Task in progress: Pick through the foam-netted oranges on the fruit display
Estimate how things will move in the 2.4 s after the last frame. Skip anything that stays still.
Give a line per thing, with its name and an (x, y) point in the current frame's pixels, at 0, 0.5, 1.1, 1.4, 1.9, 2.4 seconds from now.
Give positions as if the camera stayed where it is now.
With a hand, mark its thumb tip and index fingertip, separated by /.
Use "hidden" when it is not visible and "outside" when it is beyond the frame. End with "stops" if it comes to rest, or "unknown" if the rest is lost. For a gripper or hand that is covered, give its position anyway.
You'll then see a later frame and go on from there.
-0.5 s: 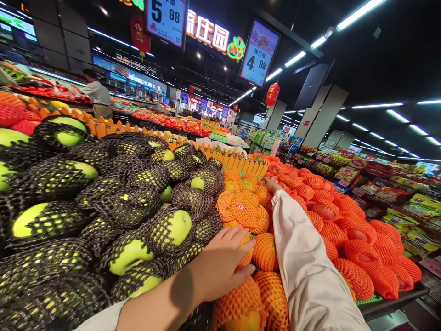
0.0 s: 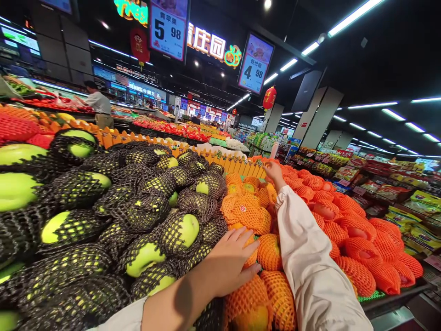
orange in orange foam net: hidden (264, 200) (283, 185) hidden hidden hidden
left hand: (259, 268)/(259, 242) (258, 262)/(259, 239) (259, 258)/(261, 227) (240, 225)/(247, 197) (228, 223)/(225, 217) (240, 233)/(229, 233)
right hand: (265, 166)/(266, 164) (247, 196)/(241, 181) (283, 174)/(284, 175) (240, 211)/(245, 200) (261, 222)/(255, 210) (262, 231)/(259, 213)

